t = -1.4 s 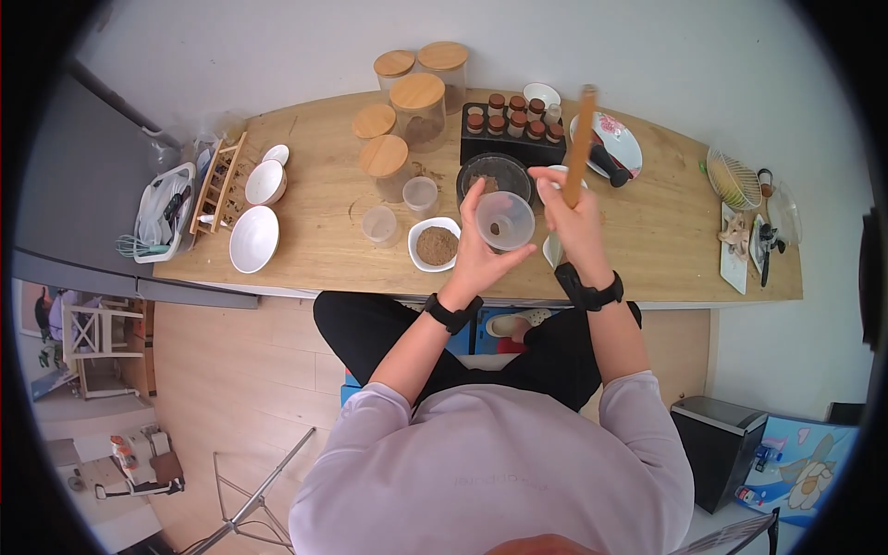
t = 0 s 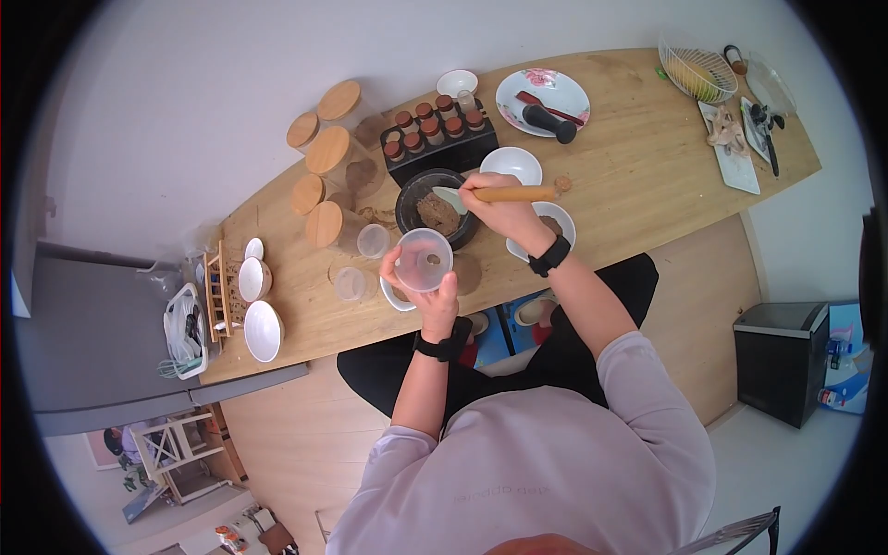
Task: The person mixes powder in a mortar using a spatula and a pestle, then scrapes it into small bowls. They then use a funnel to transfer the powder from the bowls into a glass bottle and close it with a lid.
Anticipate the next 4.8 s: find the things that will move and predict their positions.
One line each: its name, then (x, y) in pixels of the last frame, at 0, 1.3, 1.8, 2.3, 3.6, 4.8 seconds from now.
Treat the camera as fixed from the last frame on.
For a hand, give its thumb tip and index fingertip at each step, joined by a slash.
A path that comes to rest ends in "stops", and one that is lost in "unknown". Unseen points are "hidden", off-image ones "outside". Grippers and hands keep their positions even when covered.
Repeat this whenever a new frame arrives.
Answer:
green spatula with wooden handle: (488, 194) (529, 234) (529, 246) (501, 181) (532, 162) (493, 182)
left hand: (452, 272)/(391, 246) (465, 265)/(401, 238) (462, 265)/(400, 236) (459, 261)/(400, 237) stops
right hand: (462, 192)/(466, 194) (530, 225)/(515, 222) (535, 238)/(519, 233) (470, 165)/(478, 186) (549, 129)/(525, 148) (464, 177)/(471, 186)

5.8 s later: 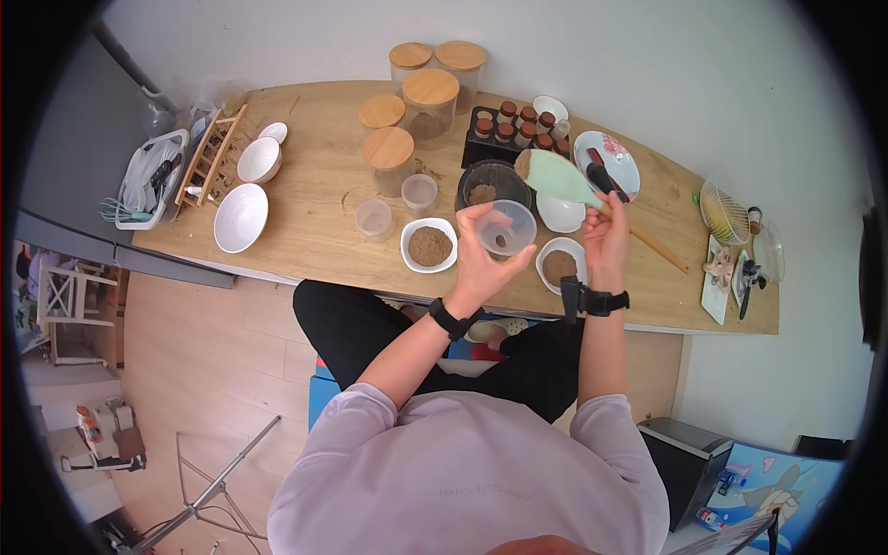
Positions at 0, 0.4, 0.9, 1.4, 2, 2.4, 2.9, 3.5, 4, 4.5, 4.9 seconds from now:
green spatula with wooden handle: (599, 204) (620, 235) (619, 214) (564, 202) (565, 213) (620, 206) (609, 252) (580, 199) (555, 208) (553, 210) (558, 219)
right hand: (615, 193)/(598, 193) (628, 223)/(616, 222) (608, 204)/(602, 200) (542, 196)/(538, 195) (568, 198)/(557, 203) (626, 190)/(610, 190) (597, 243)/(593, 237) (568, 188)/(560, 184) (540, 202)/(534, 201) (544, 199)/(539, 199) (560, 205)/(550, 206)

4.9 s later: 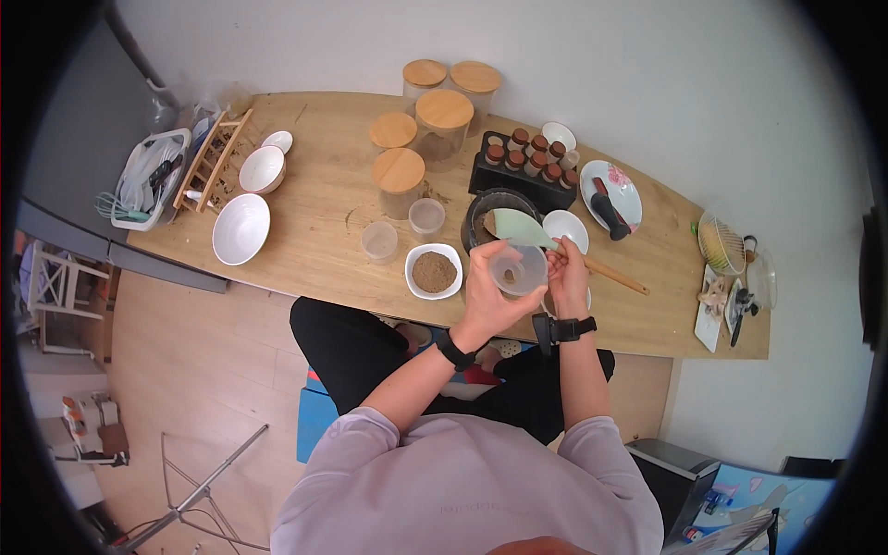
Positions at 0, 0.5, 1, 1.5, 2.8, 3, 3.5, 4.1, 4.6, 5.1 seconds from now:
green spatula with wooden handle: (563, 251) (624, 245) (627, 294) (593, 247) (627, 261) (627, 285) (585, 249) (569, 246) (561, 250) (624, 256)
right hand: (566, 237)/(555, 238) (633, 238)/(618, 234) (626, 286)/(617, 280) (581, 229)/(572, 237) (642, 254)/(627, 249) (631, 276)/(622, 271) (570, 242)/(567, 235) (554, 232)/(549, 237) (564, 238)/(556, 238) (633, 248)/(621, 242)

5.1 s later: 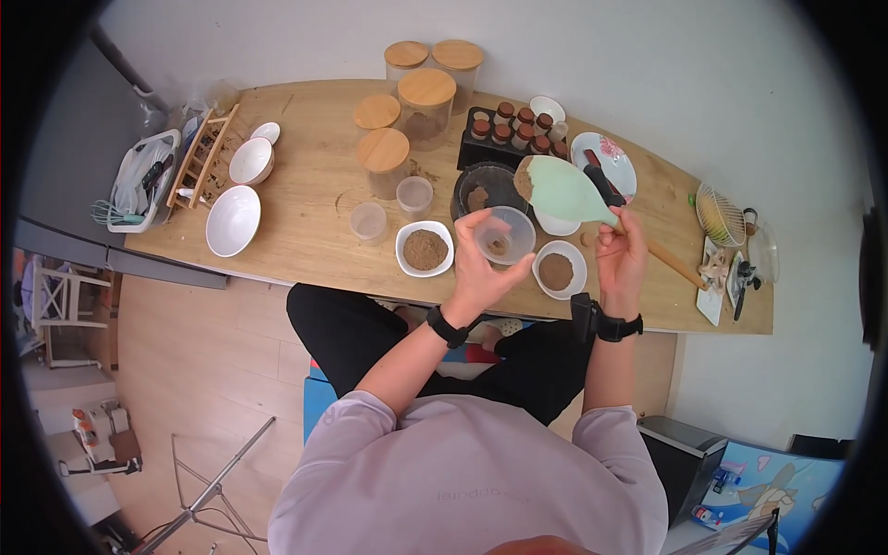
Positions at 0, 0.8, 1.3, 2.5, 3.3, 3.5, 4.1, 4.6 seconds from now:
green spatula with wooden handle: (616, 223) (552, 213) (541, 217) (571, 222) (620, 264) (597, 220) (554, 220) (552, 210)
right hand: (625, 214)/(612, 208) (537, 211)/(535, 202) (529, 214)/(525, 203) (578, 212)/(566, 211) (609, 252)/(605, 242) (580, 207)/(575, 201) (539, 215)/(534, 212) (538, 202)/(537, 195)

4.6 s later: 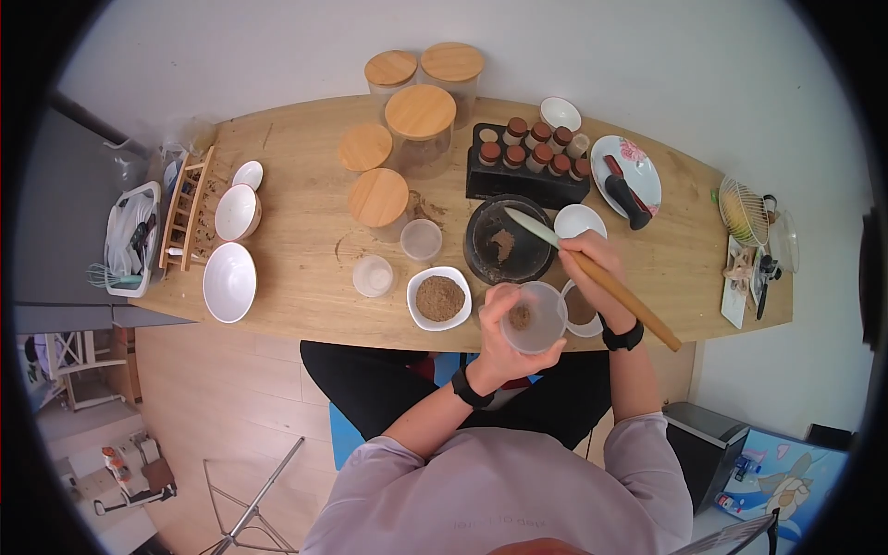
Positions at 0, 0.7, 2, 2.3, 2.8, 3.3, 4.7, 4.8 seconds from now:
green spatula with wooden handle: (580, 261) (583, 254) (661, 332) (678, 337) (571, 271) (584, 259) (605, 270) (633, 277)
right hand: (564, 252)/(563, 244) (566, 245)/(563, 252) (657, 315)/(647, 306) (669, 322)/(663, 311) (558, 264)/(552, 253) (569, 247)/(563, 248) (612, 259)/(600, 252) (640, 267)/(627, 258)

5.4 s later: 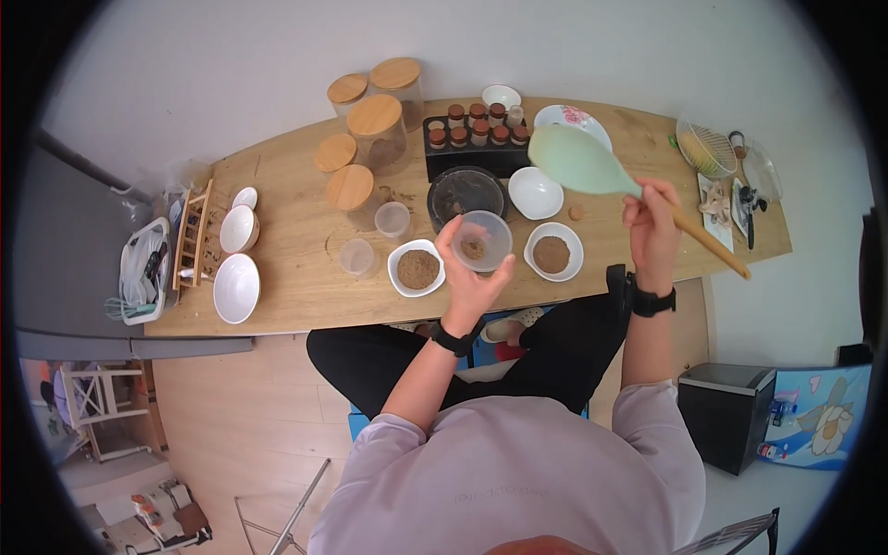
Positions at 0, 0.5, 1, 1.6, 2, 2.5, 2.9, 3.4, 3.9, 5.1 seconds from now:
green spatula with wooden handle: (644, 194) (633, 175) (617, 165) stops
translucent plastic funnel: (480, 241) (480, 241) (481, 241) (479, 241) (481, 239) (481, 239) (488, 233) (485, 235) (583, 167) (573, 127)
left hand: (509, 258)/(456, 217) (507, 260)/(454, 218) (507, 262)/(454, 218) (509, 260)/(456, 215) (510, 260)/(446, 214) (497, 258)/(480, 239) stops
right hand: (643, 192)/(634, 184) (636, 165)/(627, 162) (634, 165)/(621, 169) (610, 201)/(605, 193) (491, 231)/(485, 220) (491, 229)/(481, 227) (495, 223)/(486, 223) (499, 225)/(487, 223) (592, 173)/(585, 166) (581, 194)/(570, 183)

